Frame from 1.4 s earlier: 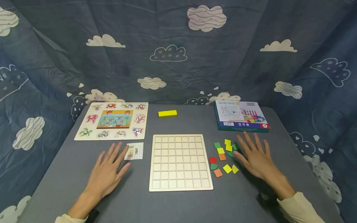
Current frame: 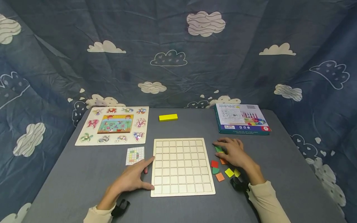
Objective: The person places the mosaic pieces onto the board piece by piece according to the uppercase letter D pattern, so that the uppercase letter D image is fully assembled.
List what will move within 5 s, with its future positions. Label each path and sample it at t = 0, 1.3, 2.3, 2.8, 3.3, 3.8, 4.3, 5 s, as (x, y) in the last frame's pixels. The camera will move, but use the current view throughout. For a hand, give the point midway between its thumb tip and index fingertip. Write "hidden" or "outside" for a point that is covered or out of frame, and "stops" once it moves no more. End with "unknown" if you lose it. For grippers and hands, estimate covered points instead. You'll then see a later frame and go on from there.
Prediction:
green square tile: (218, 149) (217, 146) (189, 144) (172, 148) (165, 151) stops
right hand: (219, 148) (219, 146) (193, 144) (177, 148) (172, 152) (172, 151) (172, 151) (197, 154)

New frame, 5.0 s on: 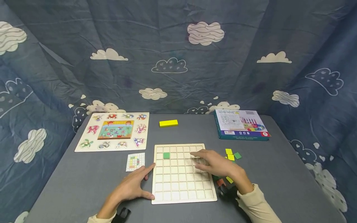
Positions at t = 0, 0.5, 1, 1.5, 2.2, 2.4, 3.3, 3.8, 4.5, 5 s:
green square tile: (237, 155) (237, 155) (237, 155) (237, 155) (238, 155) (238, 156) (240, 153) (234, 148) (214, 145) (200, 144)
right hand: (198, 159) (227, 154) (238, 155) (239, 156) (239, 157) (240, 157) (242, 153) (235, 148) (217, 145) (203, 145)

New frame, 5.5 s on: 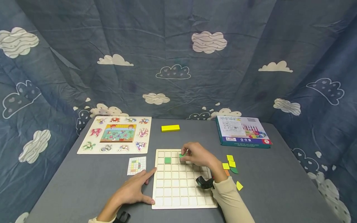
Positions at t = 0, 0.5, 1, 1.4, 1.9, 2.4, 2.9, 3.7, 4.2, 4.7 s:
green square tile: (182, 157) (176, 160) stops
right hand: (187, 158) (182, 159) (180, 161) (179, 162) (179, 161) (181, 159) (198, 158) (220, 162) (229, 160) (232, 159)

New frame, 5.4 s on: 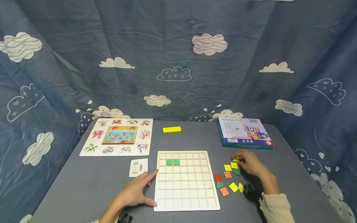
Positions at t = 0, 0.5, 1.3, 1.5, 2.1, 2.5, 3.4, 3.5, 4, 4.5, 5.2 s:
yellow tile: (236, 159) (236, 158) (221, 154) (216, 153) (201, 155) (194, 157) (183, 162) stops
right hand: (238, 160) (238, 159) (224, 154) (219, 154) (205, 156) (198, 157) (187, 162) (186, 162) (187, 162) (189, 166) (190, 165)

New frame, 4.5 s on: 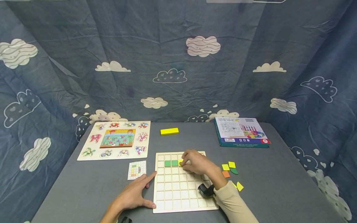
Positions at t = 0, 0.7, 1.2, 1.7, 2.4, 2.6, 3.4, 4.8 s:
right hand: (187, 166) (188, 166) (198, 162) (210, 164) (226, 162) (230, 163) (234, 165) (238, 162)

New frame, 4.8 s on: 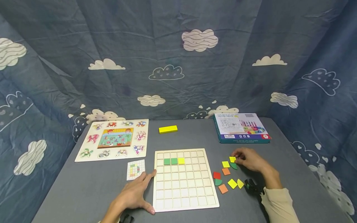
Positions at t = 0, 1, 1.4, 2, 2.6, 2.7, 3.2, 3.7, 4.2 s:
yellow tile: (233, 159) (232, 157) (231, 156) (218, 152) (191, 154) (186, 153) (170, 164) (166, 168) (166, 170)
right hand: (238, 159) (237, 158) (236, 157) (224, 153) (196, 155) (191, 156) (176, 165) (173, 169) (173, 170)

